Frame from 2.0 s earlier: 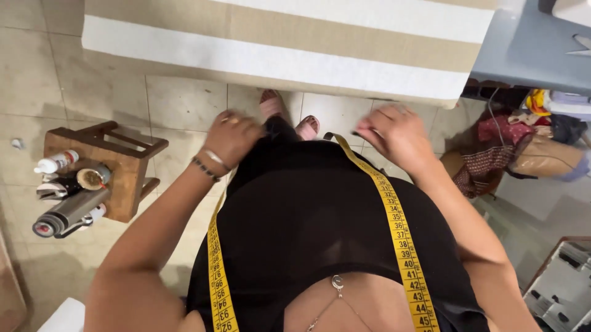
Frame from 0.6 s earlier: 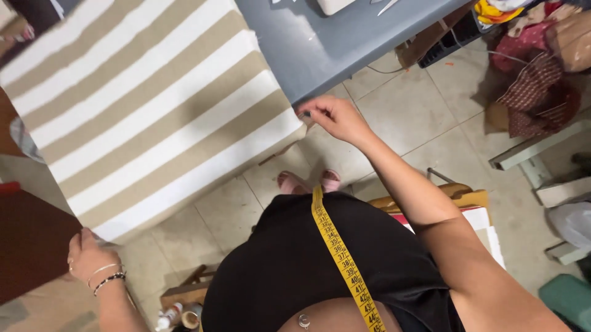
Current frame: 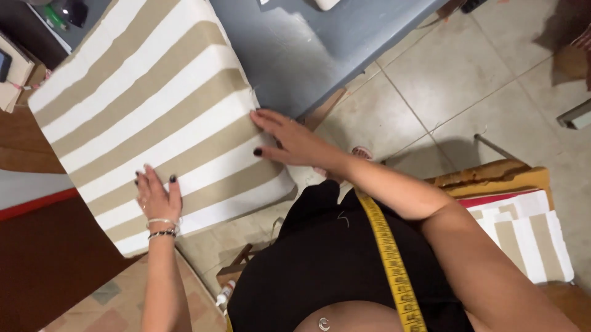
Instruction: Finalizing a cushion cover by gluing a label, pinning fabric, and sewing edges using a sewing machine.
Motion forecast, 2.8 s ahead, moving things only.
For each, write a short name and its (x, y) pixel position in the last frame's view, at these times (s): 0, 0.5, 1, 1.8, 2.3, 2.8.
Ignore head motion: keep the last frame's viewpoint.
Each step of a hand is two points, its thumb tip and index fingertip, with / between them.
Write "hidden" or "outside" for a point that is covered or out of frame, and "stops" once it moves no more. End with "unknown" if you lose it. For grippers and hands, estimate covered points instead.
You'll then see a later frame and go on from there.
striped cushion with white back: (157, 120) (153, 117) (147, 116) (150, 119) (140, 106) (148, 129)
left hand: (176, 178)/(147, 165) (251, 120)/(236, 92) (239, 97)/(215, 79) (250, 100)/(221, 82) (253, 105)/(222, 83) (254, 105)/(231, 82)
right hand: (256, 150)/(250, 111) (258, 96)/(247, 89) (254, 95)/(252, 96) (262, 87)/(253, 86) (255, 92)/(251, 95) (259, 88)/(250, 83)

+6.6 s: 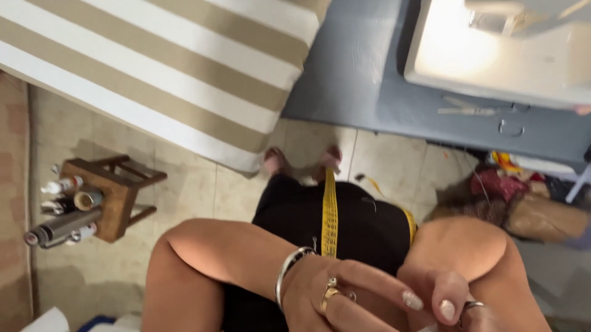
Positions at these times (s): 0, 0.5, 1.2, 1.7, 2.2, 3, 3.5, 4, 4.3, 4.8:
striped cushion with white back: (171, 55) (171, 55) (171, 55) (171, 55) (171, 55) (133, 50) outside outside (142, 38) (148, 25)
crumpled white tissue: (428, 328) (422, 314) (315, 254) (360, 157) (352, 92) (387, 5) stops
left hand: (426, 309)/(405, 309) (363, 326)/(378, 331) (259, 285)/(257, 275) (367, 146)/(367, 137) (295, 133)/(291, 120) (176, 141)/(200, 138) (130, 111)/(114, 93) outside outside/(13, 32) outside

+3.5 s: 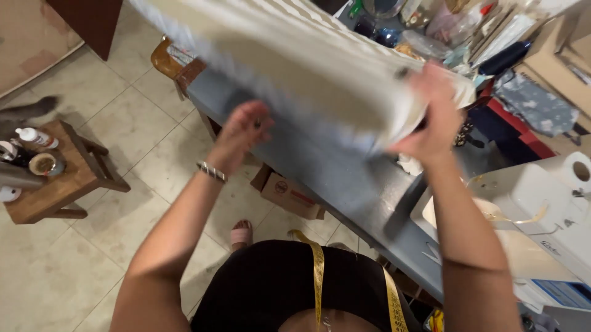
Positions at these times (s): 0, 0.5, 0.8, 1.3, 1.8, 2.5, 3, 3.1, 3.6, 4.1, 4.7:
striped cushion with white back: (309, 69) (365, 92) (308, 110) (298, 112) (298, 106) (291, 111) (289, 102) (289, 102) (290, 103) (287, 103) (294, 96)
left hand: (259, 127)/(254, 111) (183, 50)/(193, 34) (201, 38)/(202, 43) (242, 47)/(230, 30) (336, 119)/(349, 101) (348, 63)/(352, 66) (348, 60)/(351, 66) (350, 58)/(352, 64) (345, 69)/(351, 71) (338, 73)/(345, 75) (350, 65)/(349, 72)

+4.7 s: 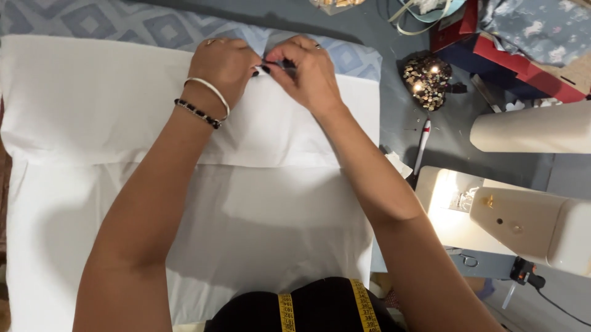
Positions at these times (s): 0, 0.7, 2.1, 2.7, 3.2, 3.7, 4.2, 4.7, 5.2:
striped cushion with white back: (194, 166) (211, 162) (219, 157) (219, 155) (224, 151) (224, 164) stops
hand sewing needle: hidden hidden hidden (462, 81) (416, 235) (488, 279) (483, 236) (476, 239) (469, 241)
left hand: (250, 64)/(254, 75) (240, 64)/(245, 67) (248, 63)/(257, 51) (247, 62)/(256, 50) (258, 74)/(268, 56) (438, 208)/(450, 196) (446, 209)/(436, 210) (436, 244)/(436, 243) (465, 228)/(458, 217)
right hand: (271, 65)/(270, 58) (267, 66)/(269, 64) (438, 72)/(435, 69) (469, 83)/(460, 88) (424, 237)/(417, 239) (494, 283)/(489, 280) (484, 239)/(491, 245) (468, 214)/(479, 229) (470, 242)/(474, 249)

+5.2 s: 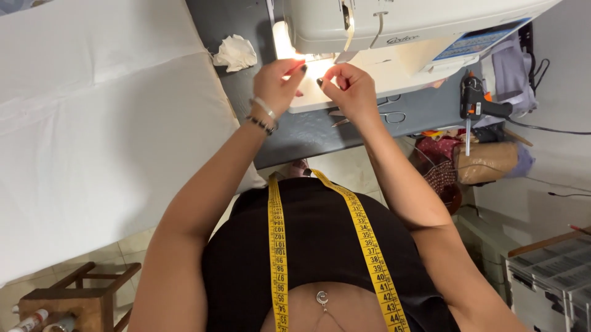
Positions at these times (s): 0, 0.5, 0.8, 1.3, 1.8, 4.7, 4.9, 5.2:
hand sewing needle: (319, 80) (333, 94) (325, 125) (314, 172) (302, 219) hidden hidden hidden
length of white thread: (312, 63) (315, 86) (310, 109) (298, 151) (286, 245) hidden (378, 244) (354, 229)
left hand: (305, 68)/(306, 63) (291, 87)/(309, 85) (293, 120)/(303, 118) (283, 180)/(288, 180) (251, 272)/(268, 268) unknown
right hand: (323, 81)/(326, 86) (343, 103)/(326, 91) (324, 106)/(311, 94) (309, 125)/(304, 123) (308, 220)/(299, 217) (505, 143)/(503, 141) (475, 153)/(474, 150) (429, 171)/(435, 167)

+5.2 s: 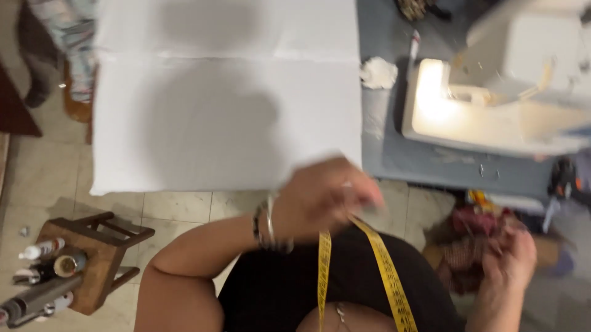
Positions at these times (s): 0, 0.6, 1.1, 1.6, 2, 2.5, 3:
hand sewing needle: hidden (391, 155) (407, 167) (402, 167) stops
length of white thread: (476, 246) (430, 214) (400, 192) (397, 193) stops
left hand: (373, 194)/(382, 199) (385, 152)/(388, 153) (401, 162)/(406, 166) (397, 164)/(399, 166) stops
right hand: (506, 230)/(514, 229) (443, 210)/(440, 183) (399, 177)/(399, 175) (396, 177)/(394, 172) (393, 178)/(391, 173) stops

